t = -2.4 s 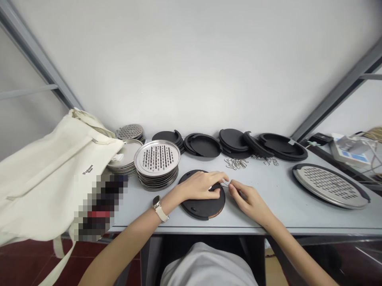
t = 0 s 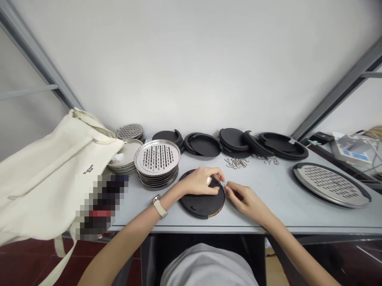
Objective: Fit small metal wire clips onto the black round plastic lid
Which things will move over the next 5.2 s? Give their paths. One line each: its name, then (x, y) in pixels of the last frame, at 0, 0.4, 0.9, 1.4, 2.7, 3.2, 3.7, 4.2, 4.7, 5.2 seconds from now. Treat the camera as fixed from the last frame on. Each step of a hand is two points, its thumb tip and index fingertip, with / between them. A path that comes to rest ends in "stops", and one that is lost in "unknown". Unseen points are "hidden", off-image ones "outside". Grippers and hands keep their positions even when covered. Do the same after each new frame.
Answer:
right hand: (226, 189)/(233, 199) (225, 189)/(228, 199) (225, 189)/(231, 199) (224, 190)/(229, 199) (225, 189)/(231, 199) (224, 189)/(229, 199) (224, 188)/(231, 199) (223, 190)/(228, 200) (222, 191)/(225, 199) (223, 189)/(225, 198)

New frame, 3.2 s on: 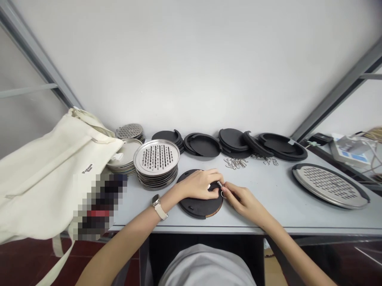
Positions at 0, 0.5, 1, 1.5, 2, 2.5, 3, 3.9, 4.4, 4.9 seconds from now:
left hand: (217, 190)/(222, 186) (217, 190)/(222, 186) (217, 190)/(221, 185) (217, 191)/(218, 186) (217, 190)/(218, 187) (217, 189)/(219, 187) (217, 189)/(220, 188) (214, 186)/(221, 187) (216, 185)/(222, 182) (213, 185)/(207, 181)

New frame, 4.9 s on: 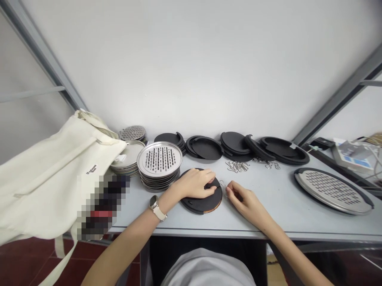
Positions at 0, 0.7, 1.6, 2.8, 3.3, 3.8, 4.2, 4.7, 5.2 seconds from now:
black round plastic lid: (201, 191) (206, 200) stops
left hand: (215, 188)/(209, 184) (221, 191)/(227, 179) (222, 192)/(227, 184) (222, 191)/(224, 188) (222, 191)/(226, 188) stops

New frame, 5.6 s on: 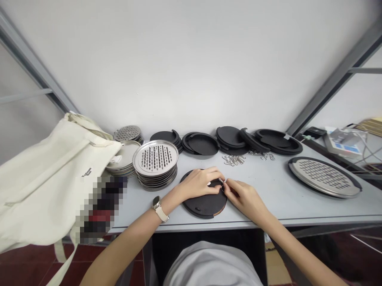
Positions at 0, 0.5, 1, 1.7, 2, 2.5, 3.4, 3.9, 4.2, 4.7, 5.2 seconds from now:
left hand: (219, 186)/(224, 181) (220, 185)/(224, 182) (220, 186)/(224, 183) (220, 187)/(223, 183) (220, 187)/(224, 184) (219, 186)/(224, 184) (220, 186)/(230, 180) (220, 186)/(230, 175) (219, 183)/(228, 174) (217, 180)/(214, 176) (218, 182)/(214, 179)

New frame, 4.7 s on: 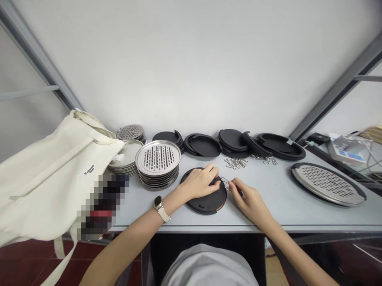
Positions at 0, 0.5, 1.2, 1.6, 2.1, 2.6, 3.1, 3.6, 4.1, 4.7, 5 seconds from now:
left hand: (219, 182)/(216, 178) (220, 185)/(215, 181) (220, 184)/(220, 178) (221, 183)/(221, 179) (219, 181)/(220, 181) (212, 178)/(219, 178) (220, 181)/(222, 179) (222, 183)/(221, 181) (222, 186)/(221, 185) (219, 180)/(217, 181) (217, 180)/(216, 181)
right hand: (230, 186)/(234, 194) (226, 187)/(231, 195) (227, 187)/(228, 193) (227, 186)/(230, 192) (230, 185)/(229, 189) (229, 185)/(230, 190) (229, 185)/(226, 181) (227, 188)/(229, 191) (228, 190)/(233, 196) stops

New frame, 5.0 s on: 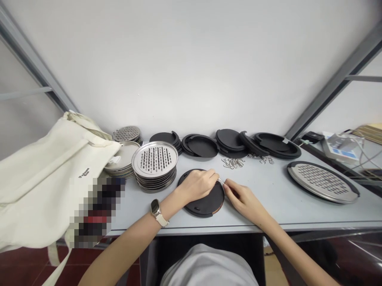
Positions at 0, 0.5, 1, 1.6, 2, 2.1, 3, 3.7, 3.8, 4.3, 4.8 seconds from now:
small metal wire clip: (221, 182) (220, 181) (220, 183) (221, 186) stops
left hand: (214, 180)/(214, 181) (217, 186)/(212, 181) (217, 188)/(213, 185) (218, 188)/(215, 183) (218, 188)/(220, 181) (218, 188)/(219, 183) (218, 188)/(218, 183) (219, 188)/(219, 183) (219, 188)/(219, 183) (218, 188)/(219, 182) (219, 189)/(226, 177)

